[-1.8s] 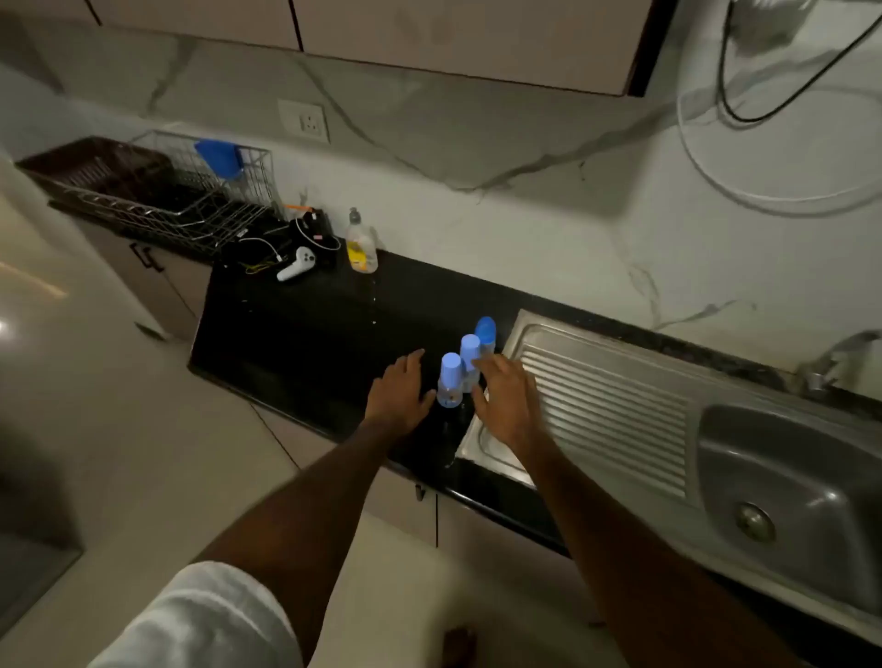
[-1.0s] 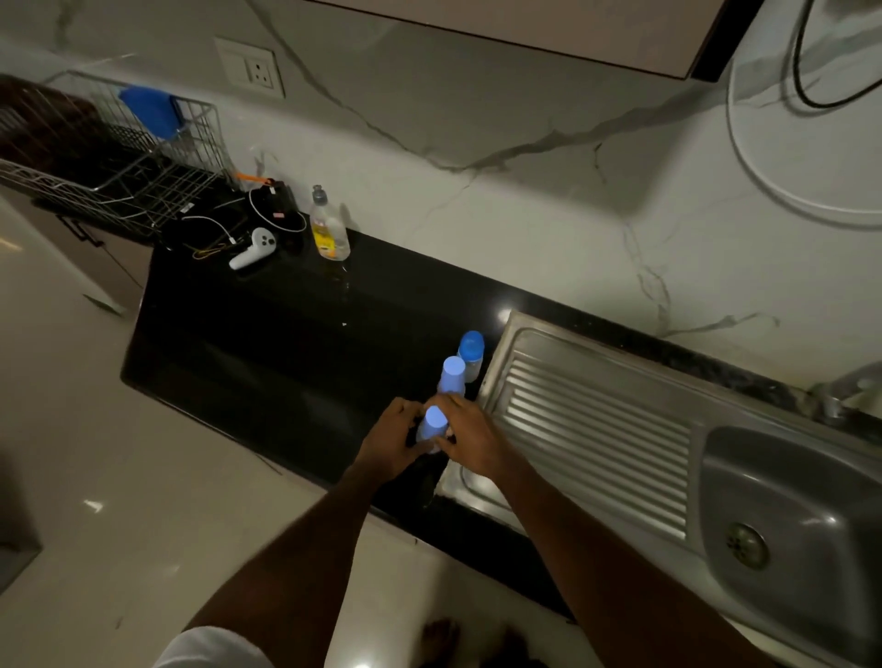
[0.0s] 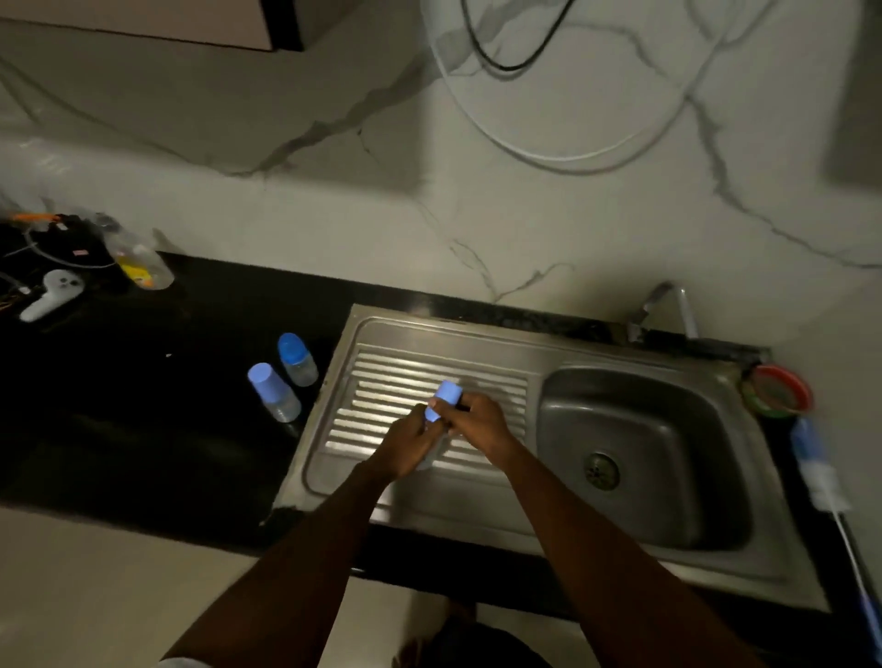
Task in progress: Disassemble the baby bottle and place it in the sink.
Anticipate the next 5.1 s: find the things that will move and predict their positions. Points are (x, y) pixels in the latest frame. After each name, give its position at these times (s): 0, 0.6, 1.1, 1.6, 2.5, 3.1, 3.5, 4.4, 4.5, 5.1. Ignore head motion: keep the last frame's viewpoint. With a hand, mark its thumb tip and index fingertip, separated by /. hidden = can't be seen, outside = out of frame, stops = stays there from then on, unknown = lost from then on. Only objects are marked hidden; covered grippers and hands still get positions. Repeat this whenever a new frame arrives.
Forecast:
clear baby bottle with blue print: (427, 424) (515, 467) (585, 459) (578, 467) (589, 477) (608, 472) (640, 466) (656, 472) (661, 474) (665, 463)
periwinkle bottle cap: (446, 397) (570, 436) (627, 443) (605, 461) (618, 477) (612, 488) stops
periwinkle screw ring: (433, 413) (527, 458) (584, 431) (580, 443) (596, 448) (596, 440) (621, 437) (636, 453) (644, 461) (649, 449)
clear silicone nipple: hidden hidden hidden (582, 429) (602, 440) hidden hidden hidden hidden (634, 443)
left hand: (446, 417)/(442, 420) (543, 467)/(534, 460) (593, 423)/(598, 444) (592, 440)/(574, 452) (604, 458)/(587, 447) (603, 450)/(596, 427) (630, 444)/(615, 430) (645, 437)/(630, 441) (654, 457)/(652, 436) (651, 462)/(650, 432)
right hand: (429, 402)/(436, 408) (552, 440)/(552, 452) (613, 455)/(629, 454) (602, 470)/(614, 451) (618, 475)/(637, 475) (616, 471)/(616, 439) (617, 458)/(617, 447) (638, 463)/(639, 439) (637, 468)/(639, 444) (632, 456)/(641, 437)

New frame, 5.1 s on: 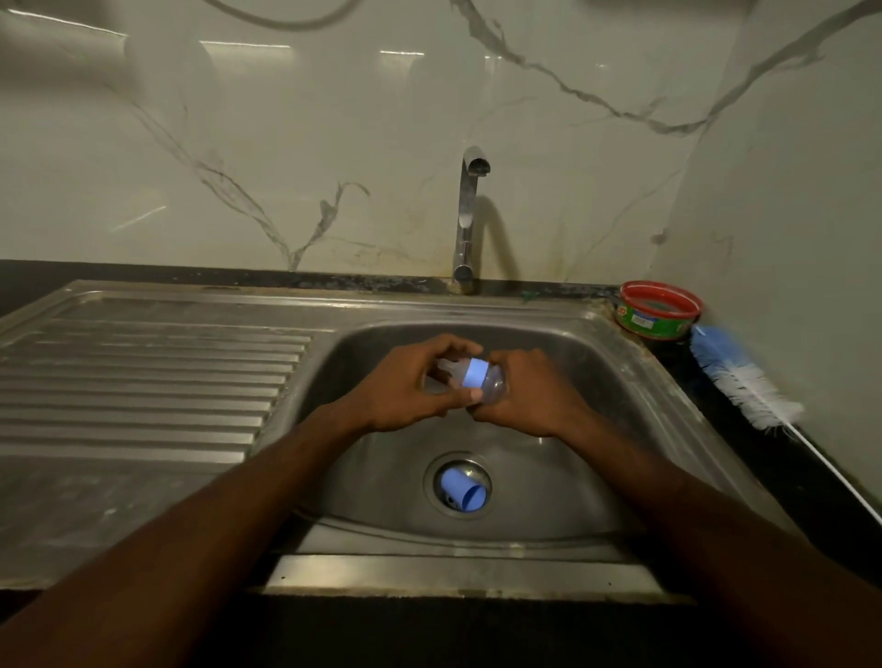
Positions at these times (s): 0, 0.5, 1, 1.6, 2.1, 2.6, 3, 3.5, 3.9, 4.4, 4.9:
clear baby bottle with blue print: (496, 383) (497, 399) (464, 460) stops
periwinkle screw ring: (475, 373) (446, 392) (456, 380) (466, 367) (460, 364) (470, 363) (466, 361) (455, 368) (475, 370) (432, 474) (432, 474)
clear silicone nipple: (451, 368) (429, 385) (456, 382) (467, 366) (461, 361) hidden hidden hidden (444, 401) (457, 364) (458, 364)
left hand: (477, 389)/(475, 350) (450, 404)/(445, 373) (466, 404)/(467, 366) (464, 370)/(464, 360) (463, 360)/(455, 361) (469, 369)/(468, 357) (474, 370)/(459, 358) (455, 372)/(438, 364) (464, 364)/(466, 355) (445, 359)/(442, 360) (448, 352)/(450, 356)
right hand: (468, 409)/(479, 381) (474, 425)/(499, 405) (457, 365)/(451, 378) (472, 359)/(461, 365) (458, 357)/(457, 369) (463, 360)/(474, 370) (459, 372)/(465, 364) (455, 385)/(454, 367) (463, 385)/(465, 368) (484, 371)/(475, 354) (467, 379)/(472, 375)

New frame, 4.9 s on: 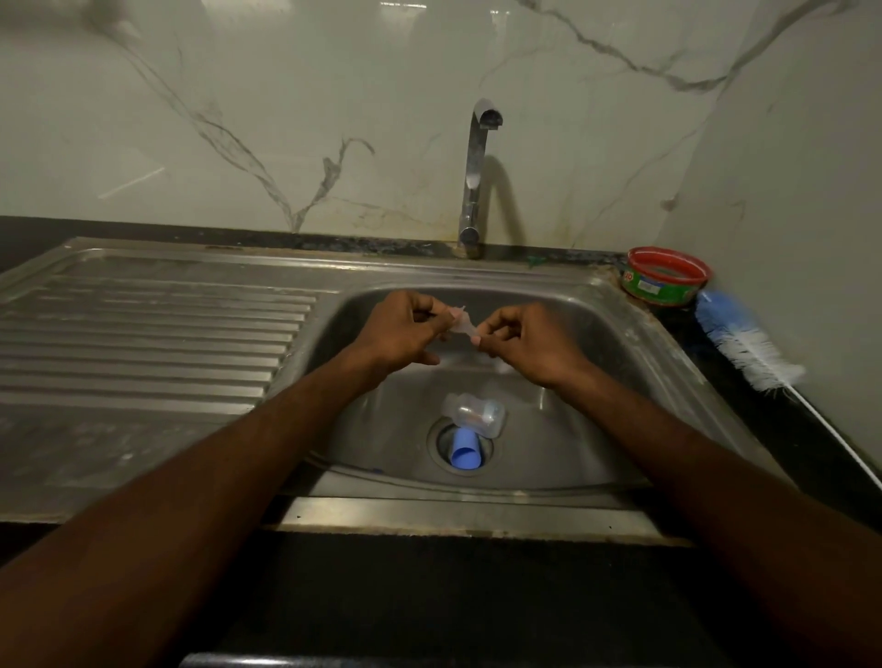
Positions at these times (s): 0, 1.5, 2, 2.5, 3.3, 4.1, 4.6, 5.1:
clear baby bottle with blue print: hidden outside outside outside (248, 273) (450, 364) (507, 354) (495, 346)
periwinkle bottle cap: hidden outside outside outside (229, 196) (488, 362) (453, 385) (453, 385)
periwinkle screw ring: hidden hidden hidden hidden hidden (460, 330) (488, 332) (489, 324)
left hand: (454, 312)/(457, 317) (262, 303)/(254, 253) outside outside (262, 246)/(253, 240) (474, 334)/(461, 321) (496, 340)/(490, 324) (484, 316)/(464, 333)
right hand: (473, 340)/(477, 336) (276, 307)/(290, 257) outside outside (235, 226)/(274, 227) (474, 393)/(501, 370) (494, 375)/(505, 344) (478, 378)/(486, 345)

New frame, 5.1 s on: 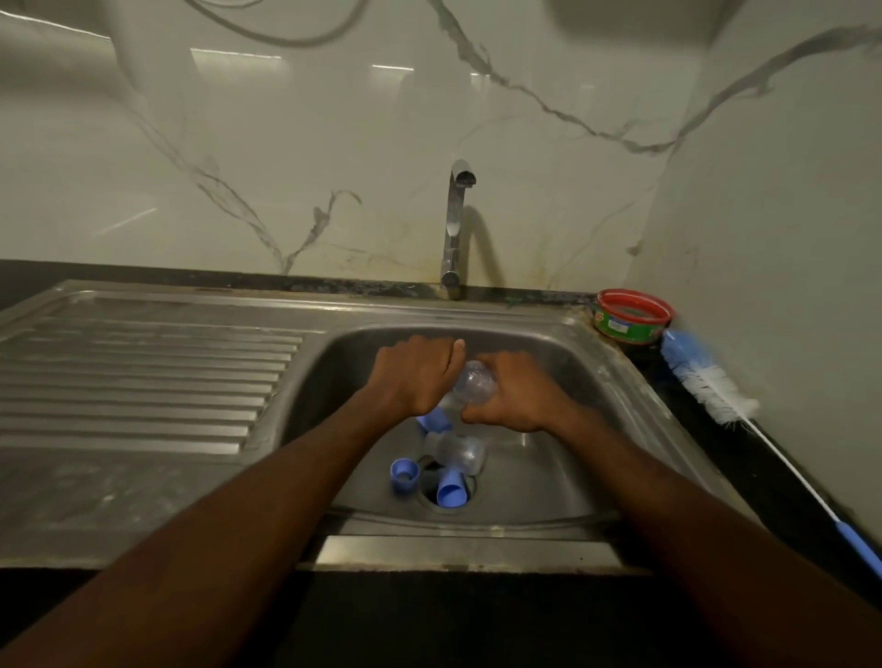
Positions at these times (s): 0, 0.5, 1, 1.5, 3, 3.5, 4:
clear baby bottle with blue print: (474, 383) (493, 368) (495, 363) (495, 362) hidden (429, 494) (429, 494)
periwinkle screw ring: (473, 365) (471, 359) (472, 354) (428, 349) (476, 361) (489, 365) (470, 362)
left hand: (463, 355)/(445, 370) (470, 364)/(462, 342) (480, 355)/(471, 332) (423, 316)/(427, 357) (467, 358)/(463, 370) (472, 357)/(477, 368) (474, 361)/(458, 362)
right hand: (459, 415)/(466, 382) (484, 391)/(490, 347) (479, 388)/(492, 349) (489, 386)/(493, 348) (471, 352)/(477, 366) (474, 358)/(483, 369) (470, 363)/(470, 355)

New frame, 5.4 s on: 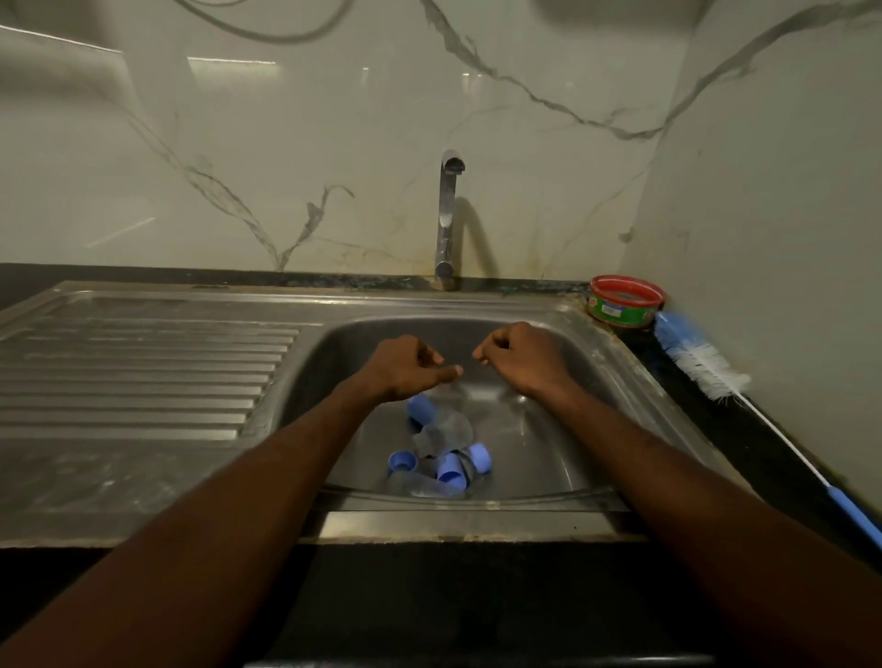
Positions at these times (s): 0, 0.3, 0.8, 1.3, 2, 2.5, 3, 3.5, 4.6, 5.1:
plain clear baby bottle: hidden hidden outside outside outside outside (154, 326) (405, 356) (437, 371) (469, 372)
bright blue domed cap: hidden hidden outside outside outside outside (100, 254) (434, 300) (521, 491) (521, 491)
bright blue screw ring with nipple: hidden hidden hidden hidden hidden hidden hidden (412, 334) (421, 329) (446, 362)
left hand: (455, 369)/(439, 371) (437, 369)/(424, 372) (420, 372)/(409, 373) (79, 307)/(82, 295) outside outside (134, 263)/(160, 297) (443, 347)/(413, 317) (438, 333)/(425, 322) (449, 377)/(454, 342)
right hand: (490, 343)/(475, 354) (488, 348)/(478, 360) (438, 365)/(435, 373) (105, 337)/(116, 323) outside outside (155, 268)/(187, 274) (412, 296)/(424, 304) (430, 351)/(442, 320) (471, 401)/(459, 377)

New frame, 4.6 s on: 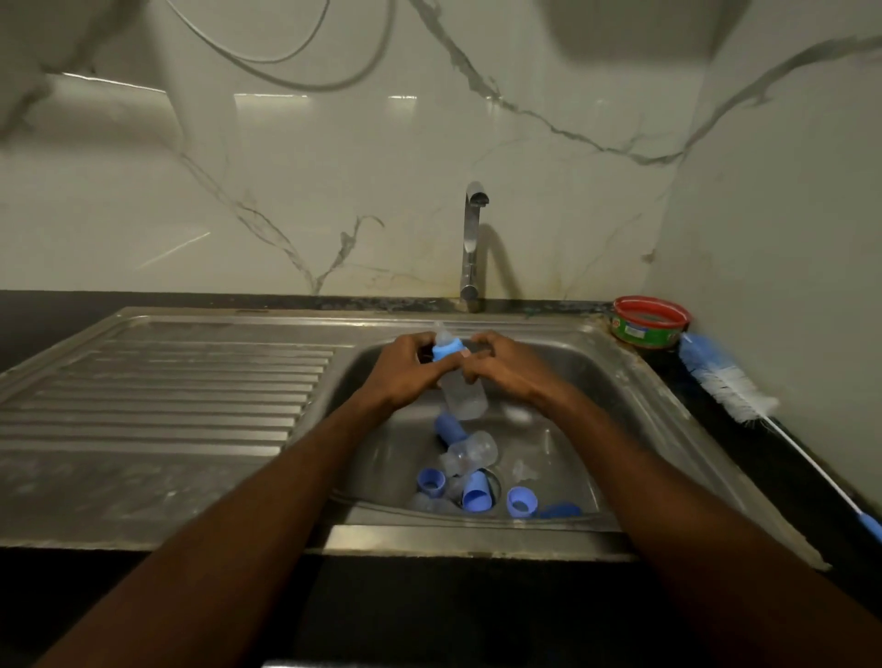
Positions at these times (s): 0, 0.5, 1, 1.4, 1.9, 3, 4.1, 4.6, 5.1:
plain clear baby bottle: (463, 391) (494, 392) (493, 385) (482, 386) (483, 378) (494, 476) stops
bright blue screw ring with nipple: (448, 351) (472, 383) (478, 370) (462, 380) (444, 374) (468, 367) (462, 361) (459, 360) (473, 366)
left hand: (464, 355)/(452, 344) (475, 398)/(479, 363) (482, 366)/(473, 372) (474, 346)/(463, 358) (446, 343)/(442, 378) (465, 369)/(470, 354) (471, 361)/(459, 350) (466, 359)/(458, 348) (472, 367)/(469, 356)
right hand: (457, 373)/(468, 342) (496, 420)/(485, 397) (482, 413)/(493, 395) (473, 414)/(483, 384) (473, 407)/(487, 367) (469, 365)/(471, 362) (477, 360)/(471, 358) (464, 360)/(470, 356) (466, 366)/(481, 361)

